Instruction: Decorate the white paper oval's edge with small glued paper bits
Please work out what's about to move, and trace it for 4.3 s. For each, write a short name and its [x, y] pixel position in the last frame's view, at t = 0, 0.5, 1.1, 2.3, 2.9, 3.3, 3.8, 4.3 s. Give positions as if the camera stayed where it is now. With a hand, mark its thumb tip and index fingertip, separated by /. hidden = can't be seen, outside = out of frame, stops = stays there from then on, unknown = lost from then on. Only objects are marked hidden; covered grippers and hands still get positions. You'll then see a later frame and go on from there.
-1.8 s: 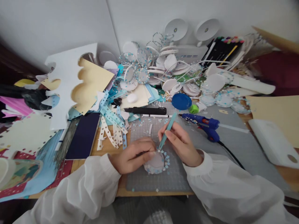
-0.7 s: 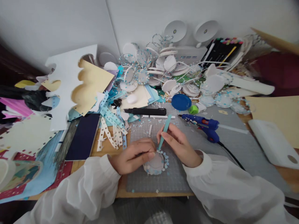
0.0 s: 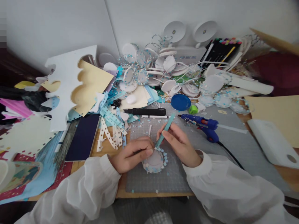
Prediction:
teal tweezers: [165, 131] [181, 123] [171, 127] [175, 127] [166, 126] [176, 127] [166, 133] [167, 132]
left hand: [153, 151]/[148, 161] [155, 155]/[151, 163] [157, 158]/[155, 166] [134, 130]/[135, 144] [136, 132]/[140, 135] [136, 131]/[140, 133] [146, 139]/[148, 136] [144, 135]/[144, 136]
right hand: [164, 130]/[162, 132] [167, 123]/[172, 121] [162, 126]/[167, 126] [168, 124]/[170, 128] [162, 124]/[162, 126] [164, 126]/[170, 128] [163, 132]/[170, 133] [164, 131]/[172, 133]

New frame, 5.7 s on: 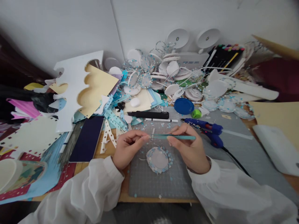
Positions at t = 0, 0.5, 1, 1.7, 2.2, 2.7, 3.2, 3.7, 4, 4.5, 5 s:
teal tweezers: [174, 137] [177, 135] [167, 137] [168, 139] [169, 138] [179, 134] [175, 139] [174, 144] [171, 144] [178, 137] [181, 134]
left hand: [148, 136]/[148, 139] [146, 133]/[146, 137] [140, 129]/[138, 133] [134, 127]/[140, 134] [135, 128]/[140, 134] [141, 131]/[145, 134] [146, 133]/[148, 134] [143, 131]/[144, 133] [144, 132]/[144, 134] [151, 138]/[151, 134] [151, 138]/[149, 140]
right hand: [169, 137]/[176, 137] [170, 134]/[177, 135] [162, 137]/[166, 138] [163, 139]/[165, 141] [163, 137]/[166, 139] [170, 133]/[178, 135] [168, 139]/[172, 141] [168, 143]/[170, 147] [167, 143]/[167, 149] [171, 138]/[178, 140] [175, 135]/[182, 135]

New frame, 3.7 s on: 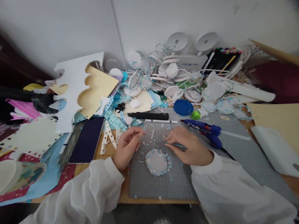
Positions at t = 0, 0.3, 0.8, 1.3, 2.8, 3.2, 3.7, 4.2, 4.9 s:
teal tweezers: [174, 145] [171, 144] [178, 138] [181, 135] [174, 138] [175, 137] [178, 137] [193, 133] [154, 149]
left hand: [143, 132]/[145, 134] [144, 132]/[145, 135] [152, 138]/[152, 135] [151, 138]/[149, 141] [151, 141]/[151, 140] [149, 140]/[150, 140] [151, 139]/[150, 141] [143, 133]/[136, 144] [150, 145]/[152, 154]
right hand: [168, 144]/[170, 147] [167, 144]/[167, 149] [171, 139]/[178, 140] [175, 135]/[181, 136] [170, 138]/[177, 139] [171, 137]/[177, 137] [173, 137]/[180, 138] [182, 132]/[191, 134] [160, 167]/[157, 177]

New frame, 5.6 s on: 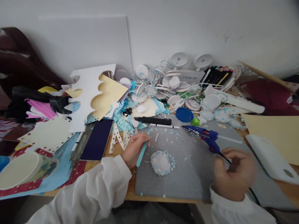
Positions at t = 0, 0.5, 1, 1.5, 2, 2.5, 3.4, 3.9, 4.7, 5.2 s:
teal tweezers: [143, 151] [143, 156] [146, 157] [148, 158] [149, 159] [149, 160] [151, 158] [154, 160] [189, 129] [179, 135]
blue hot glue gun: [204, 134] [202, 134] [192, 128] [186, 134] [186, 134] [186, 135] [205, 135] stops
left hand: [150, 137]/[147, 147] [154, 142]/[150, 152] [156, 146]/[151, 156] [157, 147]/[153, 158] [159, 148]/[153, 160] [158, 148]/[154, 160] [156, 144]/[157, 156] [157, 143]/[152, 156] [159, 144]/[157, 151] [162, 160]/[158, 165]
right hand: [215, 155]/[223, 156] [200, 143]/[205, 142] [187, 136]/[190, 138] [185, 141]/[188, 143] [184, 141]/[188, 144] [184, 141]/[189, 146] [204, 146]/[211, 141] [175, 155]/[167, 152] [182, 132]/[182, 132] [177, 136]/[174, 137]

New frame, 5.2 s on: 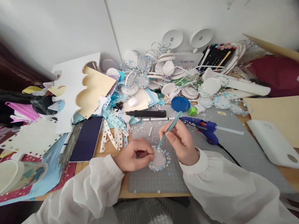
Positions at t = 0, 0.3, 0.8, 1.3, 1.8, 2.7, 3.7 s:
teal tweezers: [170, 129] [167, 130] [166, 130] [167, 131] [166, 131] [166, 120] [168, 119]
left hand: [154, 156]/[150, 162] [155, 154]/[150, 160] [155, 152]/[151, 160] [155, 152]/[150, 160] [155, 151]/[149, 160] [155, 151]/[147, 158] [98, 132]/[84, 129]
right hand: [168, 131]/[165, 132] [165, 133]/[163, 134] [164, 133]/[162, 134] [165, 133]/[162, 134] [163, 134]/[160, 136] [164, 121]/[162, 122] [165, 122]/[164, 121]

